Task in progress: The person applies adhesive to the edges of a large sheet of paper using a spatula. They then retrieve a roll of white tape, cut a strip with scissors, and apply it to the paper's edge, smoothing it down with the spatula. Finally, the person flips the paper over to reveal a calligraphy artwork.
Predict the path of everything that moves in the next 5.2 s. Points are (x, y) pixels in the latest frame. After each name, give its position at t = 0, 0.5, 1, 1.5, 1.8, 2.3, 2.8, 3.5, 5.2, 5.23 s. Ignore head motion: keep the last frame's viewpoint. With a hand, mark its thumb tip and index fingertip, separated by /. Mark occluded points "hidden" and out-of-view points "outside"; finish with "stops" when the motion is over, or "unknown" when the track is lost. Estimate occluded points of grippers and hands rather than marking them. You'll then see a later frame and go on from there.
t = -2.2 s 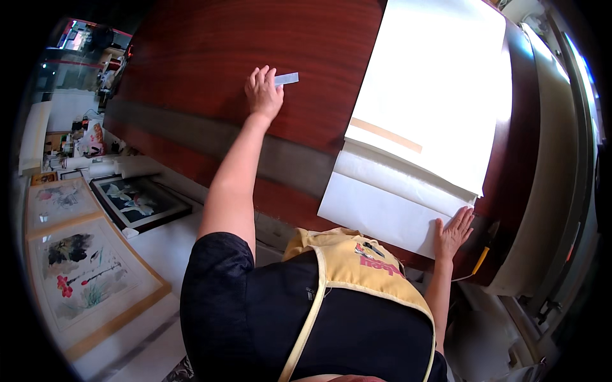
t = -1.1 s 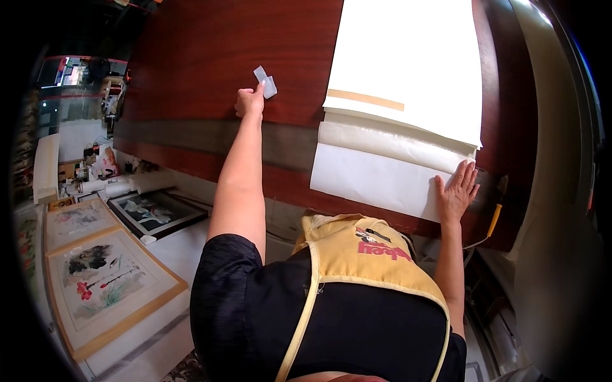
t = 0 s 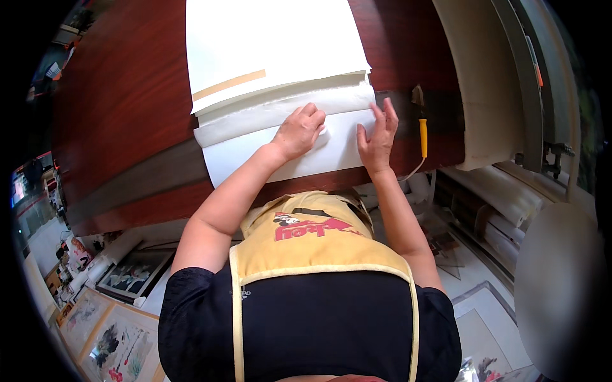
yellow-handled spatula iron: (423, 121) (423, 121) (420, 121) (418, 124) (422, 127) (401, 130) (393, 128) (360, 128) (391, 127) (384, 128)
short translucent white strip: (322, 137) (348, 125) (368, 108) (367, 111) (366, 111) (362, 108) (362, 108) (362, 108) hidden hidden
left hand: (321, 127)/(318, 124) (344, 113)/(337, 115) (348, 111)/(334, 115) (344, 112)/(330, 115) (342, 111)/(330, 114) (343, 111)/(329, 115) (323, 116)/(306, 118) (309, 117)/(295, 122) (270, 126)/(267, 132) (271, 126)/(268, 133)
right hand: (359, 125)/(375, 103) (401, 128)/(401, 117) (417, 129)/(424, 131) (420, 129)/(416, 134) (423, 133)/(420, 138) (403, 138)/(408, 134) (394, 133)/(401, 134) (365, 135)/(372, 135) (397, 132)/(403, 129) (392, 132)/(398, 130)

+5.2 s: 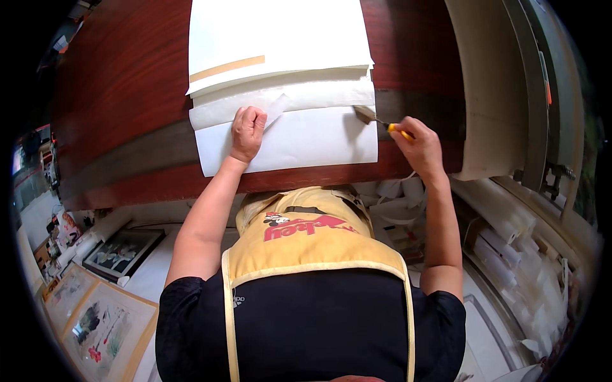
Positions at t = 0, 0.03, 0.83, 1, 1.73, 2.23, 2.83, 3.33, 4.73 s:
yellow-handled spatula iron: (388, 126) (382, 126) (350, 114) (277, 108) (229, 109) (243, 97) (242, 98) (241, 99) (249, 135)
short translucent white strip: (275, 108) (277, 109) (254, 108) (237, 112) (205, 142) (214, 114) (216, 117) (216, 119) (210, 120)
left hand: (264, 114)/(261, 120) (265, 114)/(262, 120) (246, 122)/(248, 121) (240, 131)/(242, 125) (214, 143)/(195, 109) (200, 137)/(193, 117) (198, 138)/(204, 128) (199, 141)/(206, 127) (202, 143)/(206, 129)
right hand: (395, 132)/(401, 130) (389, 132)/(396, 130) (334, 129)/(341, 130) (254, 132)/(267, 122) (220, 134)/(227, 128) (235, 116)/(245, 112) (235, 116)/(244, 114) (235, 116)/(244, 114) (256, 142)/(258, 140)

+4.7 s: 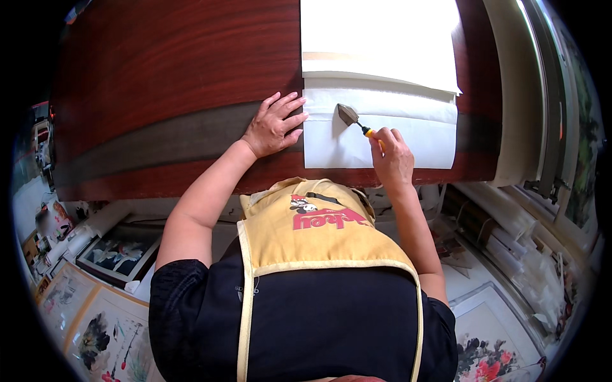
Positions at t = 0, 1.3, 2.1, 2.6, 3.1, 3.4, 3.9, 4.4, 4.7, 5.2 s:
yellow-handled spatula iron: (366, 131) (343, 136) (382, 138) (346, 137) (359, 139) (401, 150) (469, 202) (468, 143) (391, 122) (336, 125)
left hand: (297, 130)/(306, 116) (286, 111)/(300, 97) (283, 111)/(298, 97) (286, 111)/(300, 97) (282, 111)/(298, 97) (282, 110)/(297, 97) (339, 116)/(346, 85) (362, 163)/(366, 126) (369, 170)/(367, 136) (372, 174)/(368, 138)
right hand: (374, 139)/(377, 138) (354, 143)/(355, 141) (389, 144)/(392, 143) (355, 143)/(358, 142) (367, 145)/(370, 145) (407, 156)/(411, 156) (469, 207)/(468, 206) (471, 154)/(473, 151) (400, 126)/(401, 124) (349, 129)/(351, 125)

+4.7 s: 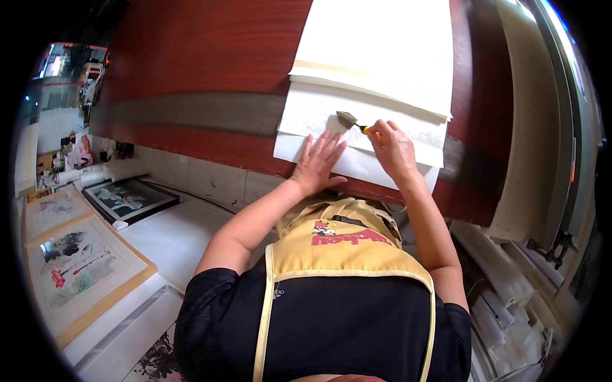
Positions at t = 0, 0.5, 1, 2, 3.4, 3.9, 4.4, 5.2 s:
large white paper scroll with calligraphy: (371, 81) (371, 81) (371, 81) (371, 81) (341, 70) (305, 69) (281, 82) (330, 88)
yellow-handled spatula iron: (364, 130) (312, 124) (455, 187) hidden hidden hidden hidden hidden
left hand: (343, 180)/(345, 143) (345, 184)/(349, 148) (335, 177)/(342, 145) (387, 173)/(382, 161) (259, 150)/(262, 145) (251, 167)/(249, 160) (202, 156)/(220, 135) (219, 144)/(221, 141)
right hand: (372, 135)/(375, 134) (322, 129)/(326, 127) (456, 194)/(457, 198) (462, 194)/(462, 191) (406, 103)/(403, 106) (370, 93)/(365, 97) (441, 56)/(435, 40) (510, 203)/(509, 194)

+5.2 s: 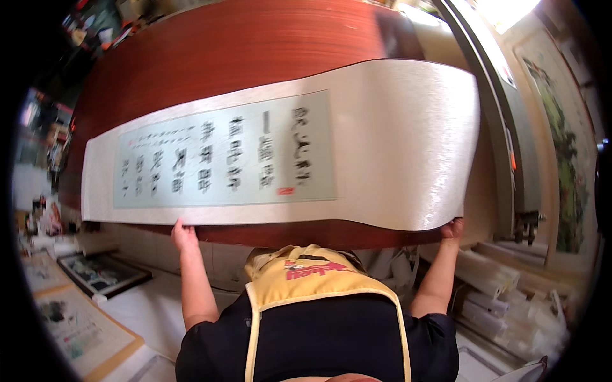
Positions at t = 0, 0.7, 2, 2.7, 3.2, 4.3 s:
large white paper scroll with calligraphy: (263, 153) (237, 168) (199, 157) (203, 137) stops
left hand: (177, 215)/(179, 212) (193, 217)/(195, 214) (154, 164)/(155, 147) (74, 265)/(83, 261) unknown
right hand: (460, 207)/(456, 200) (465, 217)/(469, 216) (231, 201)/(244, 179) (292, 188)/(306, 184) (107, 179)/(106, 167) (64, 184)/(64, 182)

